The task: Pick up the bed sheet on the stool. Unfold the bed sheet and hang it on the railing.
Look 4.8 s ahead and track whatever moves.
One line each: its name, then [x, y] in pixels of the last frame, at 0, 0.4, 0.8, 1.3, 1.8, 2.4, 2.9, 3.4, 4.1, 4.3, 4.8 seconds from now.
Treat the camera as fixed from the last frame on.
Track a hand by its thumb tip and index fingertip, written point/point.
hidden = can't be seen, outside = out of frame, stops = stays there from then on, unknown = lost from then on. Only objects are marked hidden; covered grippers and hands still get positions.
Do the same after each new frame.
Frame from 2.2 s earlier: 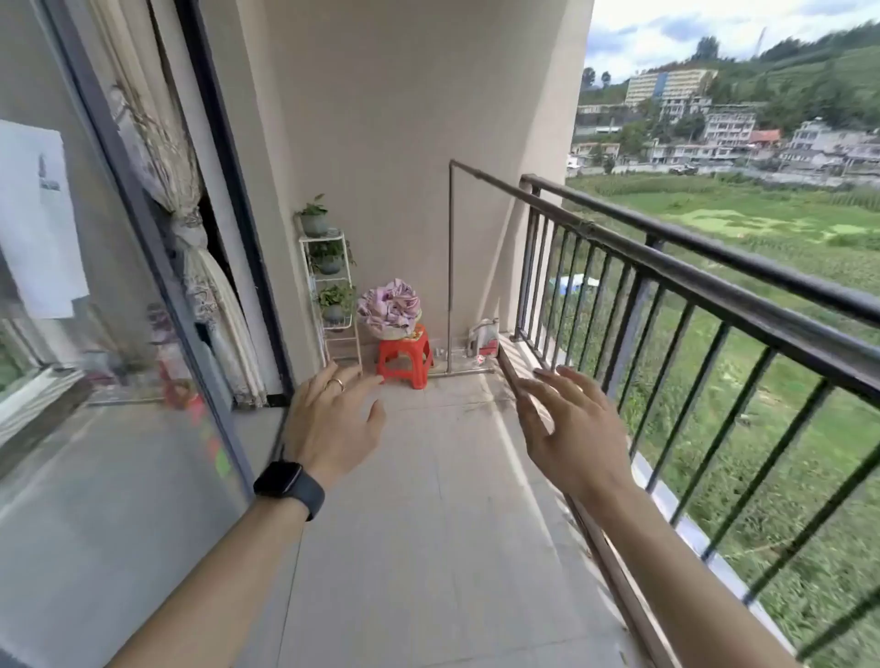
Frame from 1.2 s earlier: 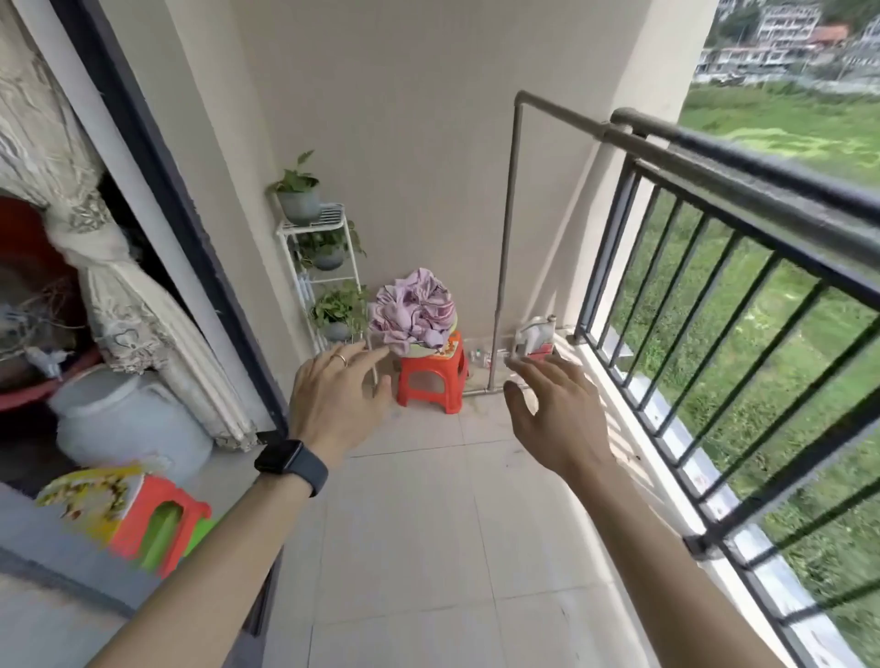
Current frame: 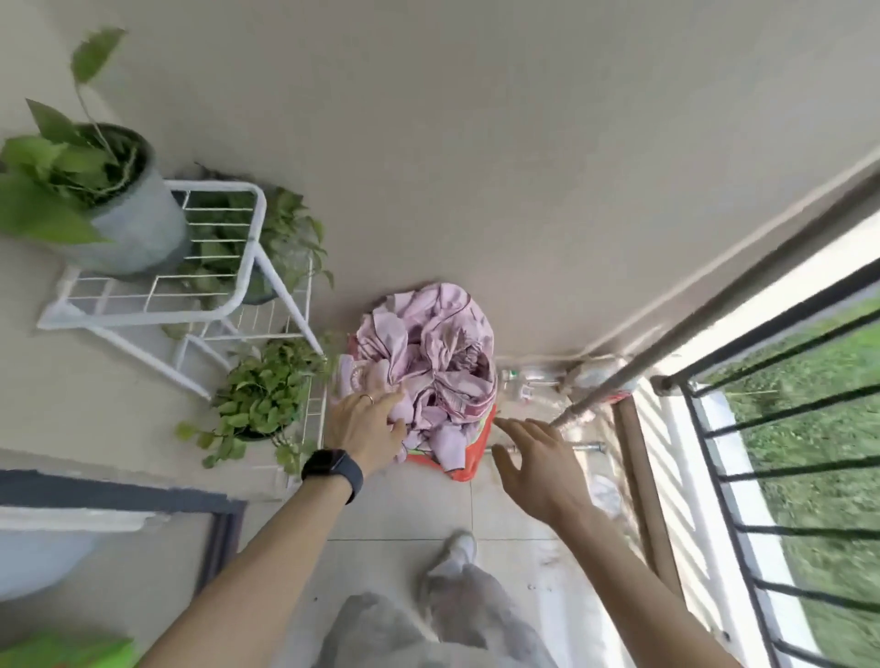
pink patterned bed sheet: [429, 365] [429, 365] [422, 347] [454, 191] outside outside outside hidden outside outside outside
left hand: [399, 425]/[401, 401] [417, 398]/[413, 372] [427, 380]/[417, 361] [441, 43]/[464, 10] unknown
right hand: [498, 449]/[496, 425] [469, 385]/[495, 373] [475, 365]/[483, 363] outside/[546, 41] outside outside outside unknown

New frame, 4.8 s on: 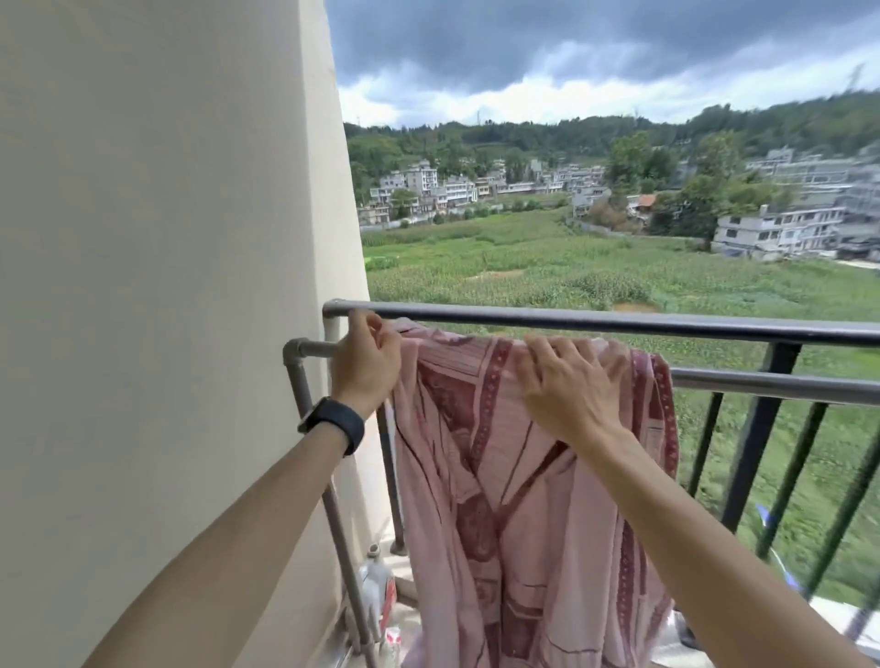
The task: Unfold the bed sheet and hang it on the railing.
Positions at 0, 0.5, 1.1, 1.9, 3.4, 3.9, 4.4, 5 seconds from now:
pink patterned bed sheet: [516, 496] [450, 488] [440, 482] [431, 483] [487, 485] [610, 532] [629, 533] [602, 505]
left hand: [387, 325]/[380, 327] [344, 345]/[331, 354] [274, 370]/[277, 402] [292, 342]/[303, 364] [498, 361]/[484, 349] [542, 357]/[521, 359] [540, 370]/[517, 352] [428, 346]/[418, 352]
right hand: [524, 350]/[527, 333] [441, 357]/[460, 337] [458, 377]/[449, 349] [401, 371]/[421, 348] [655, 373]/[668, 374] outside [768, 374]/[770, 385] [730, 348]/[739, 353]

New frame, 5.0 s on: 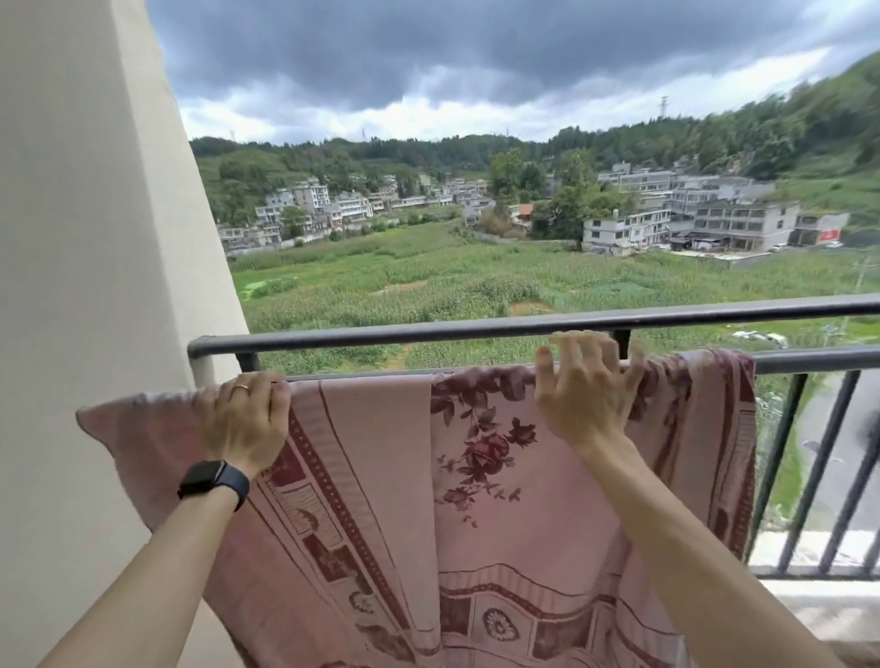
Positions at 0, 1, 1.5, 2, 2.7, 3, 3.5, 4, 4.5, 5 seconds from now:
pink patterned bed sheet: [461, 510] [462, 514] [481, 514] [438, 522] [278, 507] [279, 511] [298, 515] [280, 506] [237, 510] [217, 531]
left hand: [280, 383]/[276, 389] [354, 386]/[340, 392] [405, 393]/[390, 375] [275, 485]/[256, 444] [19, 480]/[22, 484] [80, 424]/[86, 432] [93, 396]/[108, 397] [107, 387]/[114, 391] [124, 490]/[141, 484] [147, 544]/[150, 542]
right hand: [546, 349]/[557, 352] [541, 364]/[550, 377] [522, 382]/[550, 372] [412, 438]/[419, 384] [203, 394]/[249, 384] [194, 369]/[231, 396] [234, 384]/[267, 377] [198, 381]/[236, 377] [119, 409]/[158, 391] [106, 456]/[104, 400]

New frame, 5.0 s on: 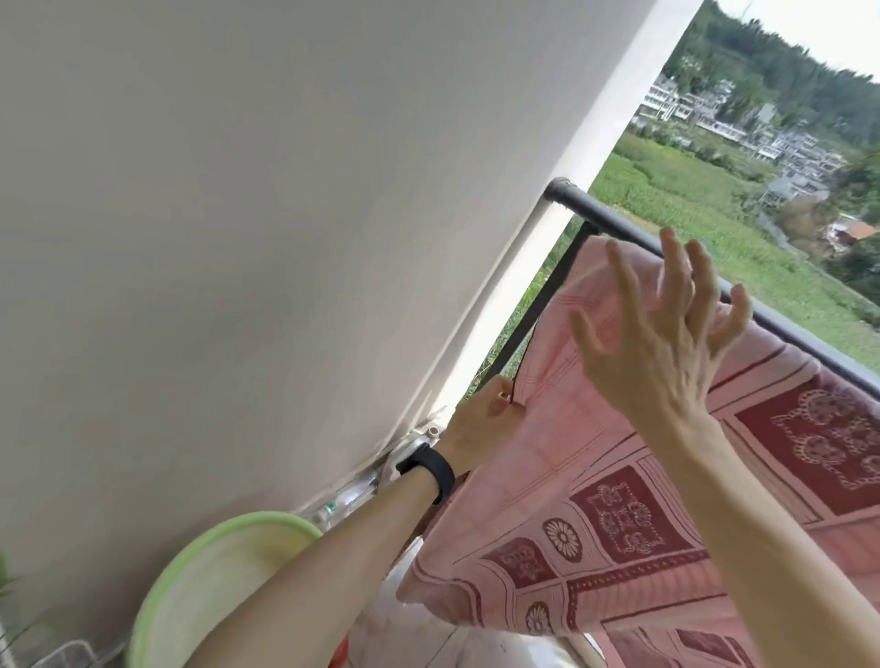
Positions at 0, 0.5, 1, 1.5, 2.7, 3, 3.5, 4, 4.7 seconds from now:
pink patterned bed sheet: [646, 496] [641, 502] [656, 499] [774, 575] [830, 620] [868, 643] outside [840, 595] outside
left hand: [523, 408]/[524, 407] [450, 460]/[404, 480] [537, 303]/[524, 307] [610, 233]/[608, 241] outside/[855, 395] [762, 335]/[713, 333] outside/[865, 449] outside outside
right hand: [580, 307]/[625, 241] [610, 277]/[619, 256] [652, 289]/[694, 250] [813, 353]/[834, 337] outside outside outside outside outside

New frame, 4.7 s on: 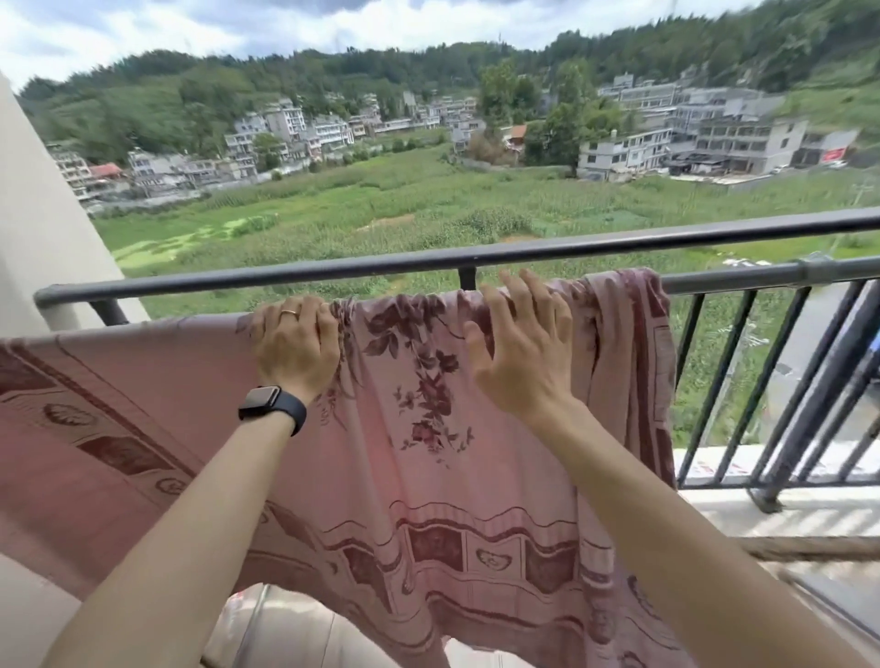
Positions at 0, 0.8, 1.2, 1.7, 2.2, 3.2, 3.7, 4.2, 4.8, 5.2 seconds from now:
pink patterned bed sheet: [385, 461] [354, 425] [393, 405] [538, 398] [581, 397] [673, 450] [700, 434] [723, 430] [679, 373] [697, 376]
left hand: [318, 313]/[313, 317] [358, 315]/[347, 318] [368, 299]/[359, 317] [535, 289]/[505, 296] [526, 285]/[495, 300] [720, 305]/[666, 304] outside/[862, 280] [654, 340]/[651, 306] [776, 277]/[739, 265] [813, 277]/[779, 254]
right hand: [472, 329]/[485, 290] [411, 315]/[419, 301] [602, 321]/[629, 290] [787, 271]/[795, 251] [825, 281]/[827, 256] outside outside outside outside outside

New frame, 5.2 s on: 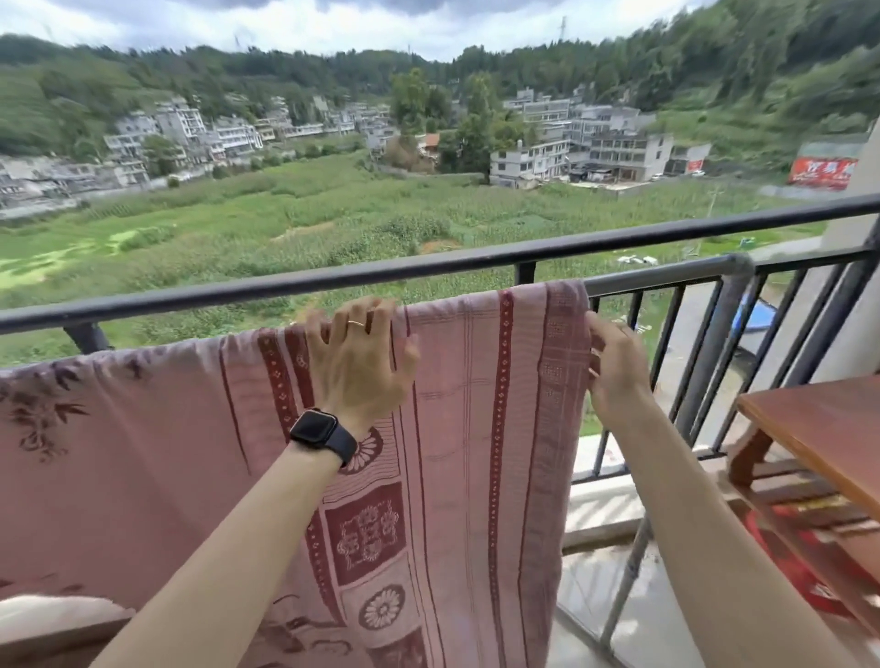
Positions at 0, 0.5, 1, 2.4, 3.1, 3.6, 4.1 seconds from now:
pink patterned bed sheet: [247, 475] [202, 510] [120, 552] outside hidden hidden hidden
left hand: [406, 336]/[385, 308] [359, 325]/[318, 311] [396, 341]/[381, 288] [256, 351]/[264, 253] [378, 315]/[284, 303] outside unknown
right hand: [584, 314]/[575, 326] [568, 302]/[578, 298] [504, 319]/[505, 305] [435, 232]/[418, 271] [420, 386]/[332, 218] outside/[63, 239] outside

